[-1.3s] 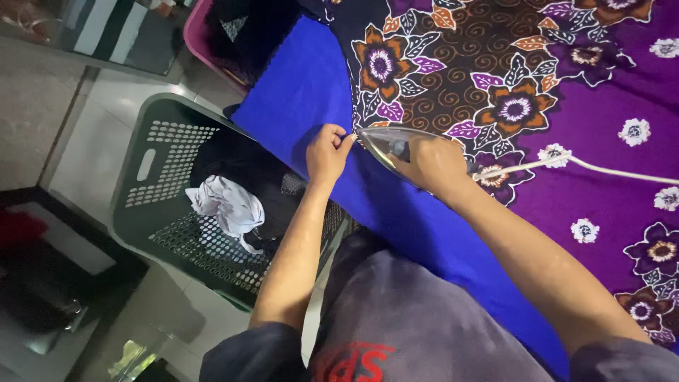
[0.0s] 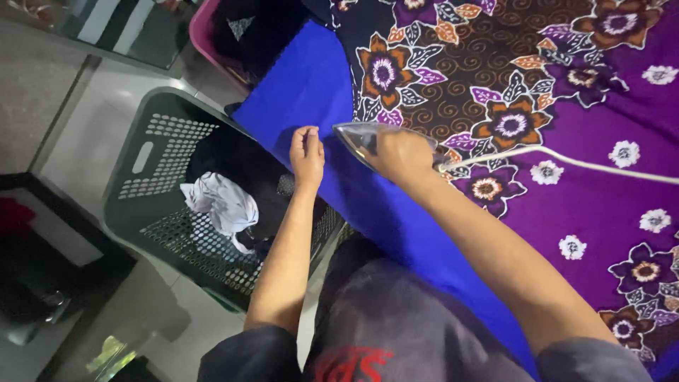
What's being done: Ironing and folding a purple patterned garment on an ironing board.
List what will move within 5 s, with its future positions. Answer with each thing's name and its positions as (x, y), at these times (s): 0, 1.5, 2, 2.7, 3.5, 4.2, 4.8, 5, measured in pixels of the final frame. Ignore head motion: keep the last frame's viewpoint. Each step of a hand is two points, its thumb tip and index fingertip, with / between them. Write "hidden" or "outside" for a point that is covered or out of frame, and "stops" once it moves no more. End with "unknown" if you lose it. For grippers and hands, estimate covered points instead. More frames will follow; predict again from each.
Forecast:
grey electric iron with white cord: (386, 149) (483, 101) (431, 155) (529, 149) (527, 234) (590, 157) (499, 138) (513, 103)
left hand: (313, 130)/(317, 131) (358, 154)/(359, 140) (361, 154)/(359, 139) (371, 149)/(353, 128) (379, 133)/(361, 111) (371, 140)/(354, 117) (384, 111)/(378, 107) (419, 31)/(416, 24)
right hand: (361, 153)/(389, 148) (460, 95)/(491, 90) (403, 150)/(430, 150) (513, 135)/(544, 137) (505, 233)/(534, 236) (583, 141)/(607, 148) (473, 135)/(498, 136) (490, 90)/(514, 86)

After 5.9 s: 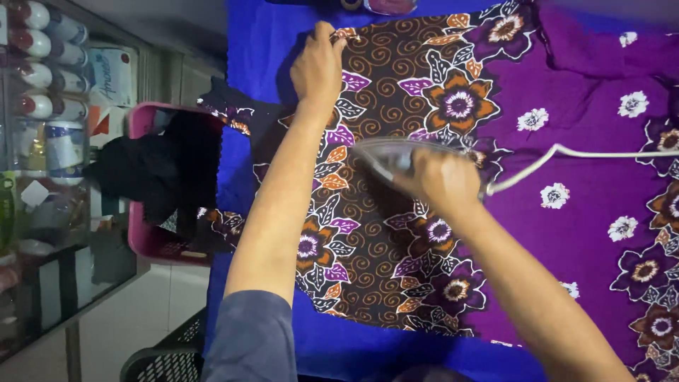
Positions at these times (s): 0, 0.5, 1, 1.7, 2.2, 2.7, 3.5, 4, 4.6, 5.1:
grey electric iron with white cord: (416, 168) (393, 166) (359, 135) (349, 118) (337, 105) (343, 92) (387, 125) (435, 202) (543, 288) (492, 301)
purple floral patterned dress: (525, 180) (519, 172) (511, 172) stops
left hand: (345, 39)/(327, 33) (319, 84)/(298, 88) (296, 86)/(279, 84) (261, 100)/(246, 90) (287, 143)/(269, 115) (286, 143)/(265, 111) (293, 143)/(263, 107) (333, 173)/(323, 146) (372, 263)/(348, 232) (385, 302)/(353, 265)
right hand: (392, 171)/(423, 168) (375, 176)/(395, 164) (344, 141)/(375, 130) (341, 129)/(367, 113) (330, 104)/(359, 95) (341, 74)/(373, 75) (368, 115)/(396, 112) (376, 178)/(403, 172) (498, 243)/(527, 239) (434, 237)/(463, 228)

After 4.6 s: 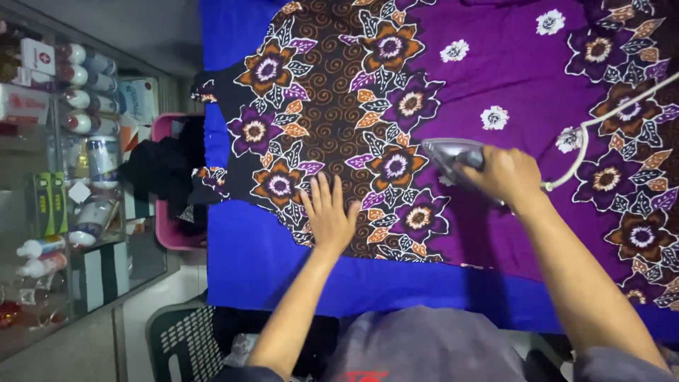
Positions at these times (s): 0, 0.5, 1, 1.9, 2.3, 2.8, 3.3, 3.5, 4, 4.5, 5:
grey electric iron with white cord: (474, 169) (422, 159) (463, 208) outside outside outside outside stops
purple floral patterned dress: (467, 122) (467, 122) (467, 122) (467, 122) (467, 122) (467, 122) (467, 122) (467, 122) (486, 126) (489, 137) (480, 155)
left hand: (358, 202)/(334, 176) (374, 236)/(342, 205) (378, 234)/(345, 202) (589, 209)/(580, 170) (584, 204)/(575, 164) (584, 205)/(577, 165) (508, 223)/(506, 200) (434, 248)/(428, 229) (355, 252)/(352, 247) (366, 262)/(367, 254) (380, 293)/(370, 269)
right hand: (460, 164)/(487, 159) (401, 164)/(427, 155) (448, 215)/(466, 203) outside outside outside (525, 231)/(536, 222) (453, 266)/(456, 249) (438, 265)/(438, 260) (446, 265)/(442, 258) (430, 291)/(433, 272)

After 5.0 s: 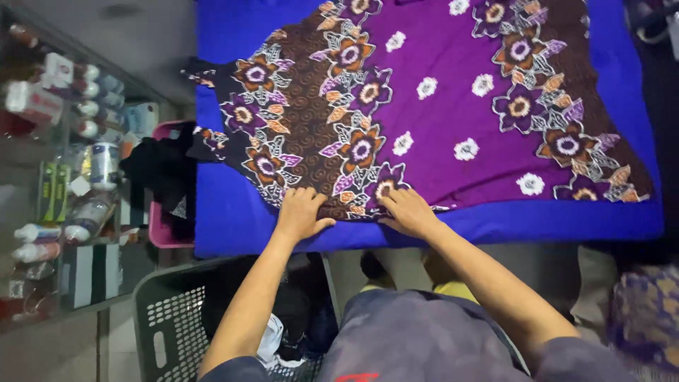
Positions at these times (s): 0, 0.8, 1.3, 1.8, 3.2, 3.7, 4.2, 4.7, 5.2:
purple floral patterned dress: (414, 101) (431, 97) (435, 70) (434, 69) (445, 117) (441, 101) (428, 76) (437, 41) (430, 32)
left hand: (334, 224)/(323, 204) (481, 207)/(480, 196) (481, 132)/(476, 126) (487, 142)/(485, 127) (510, 200)/(496, 189) (469, 91)/(466, 78) outside outside outside
right hand: (383, 224)/(383, 204) (597, 194)/(604, 179) (590, 91)/(592, 88) (571, 119)/(572, 94) (588, 203)/(598, 196) (536, 81)/(559, 58) outside outside outside

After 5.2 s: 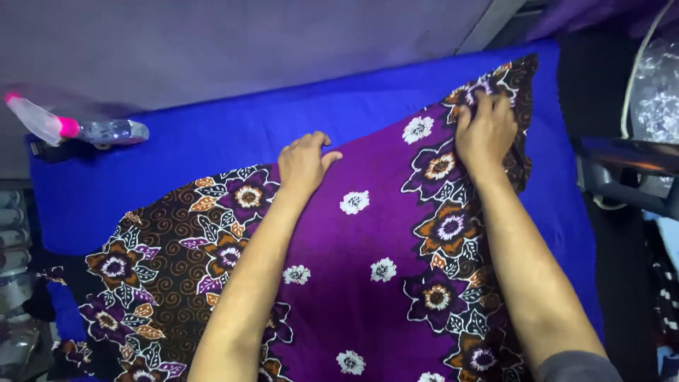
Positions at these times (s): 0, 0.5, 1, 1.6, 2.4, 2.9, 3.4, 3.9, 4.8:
grey electric iron with white cord: (634, 175) (634, 175) (634, 175) (634, 175) (634, 175) (634, 175) (634, 175) (638, 163) (492, 218)
purple floral patterned dress: (324, 281) (330, 288) (339, 295) (343, 287) (344, 278) (335, 274) (344, 268) (332, 283) (332, 283)
left hand: (341, 153)/(325, 143) (389, 195)/(372, 163) (447, 208)/(459, 188) (526, 204)/(561, 197) (557, 185)/(578, 172) (496, 88)/(502, 55) (548, 142)/(561, 124) (520, 163)/(530, 128) (369, 262)/(346, 232)
right hand: (460, 112)/(476, 95) (427, 179)/(441, 149) (547, 262)/(566, 251) (540, 272)/(565, 267) (569, 313)/(580, 319) (520, 228)/(542, 215) (613, 208)/(647, 216) (661, 181)/(676, 170) (477, 227)/(509, 210)

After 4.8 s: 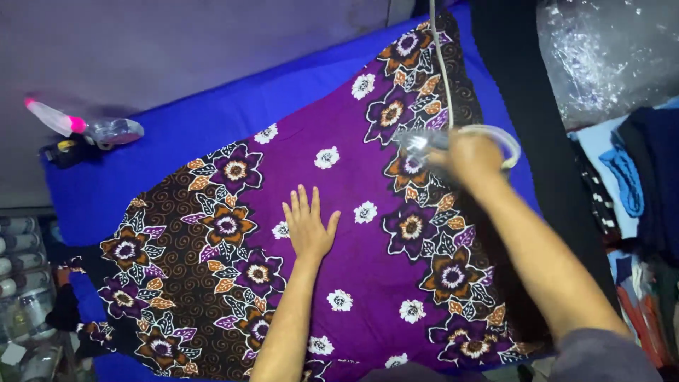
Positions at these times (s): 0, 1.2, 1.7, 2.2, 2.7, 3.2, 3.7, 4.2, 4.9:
grey electric iron with white cord: (446, 155) (450, 125) (438, 61) (446, 44) (436, 79) (380, 93) (416, 53) (440, 33) (376, 71)
left hand: (338, 212)/(313, 188) (340, 168)/(314, 145) (343, 170)/(315, 146) (336, 159)/(314, 139) (331, 140)/(299, 113) (331, 150)/(300, 122) stops
right hand: (426, 159)/(452, 139) (431, 139)/(454, 120) (429, 55)/(458, 49) (440, 30)/(468, 29) (427, 88)/(446, 68) (367, 112)/(390, 98) (407, 51)/(433, 40) (435, 19)/(464, 18) (364, 80)/(387, 67)

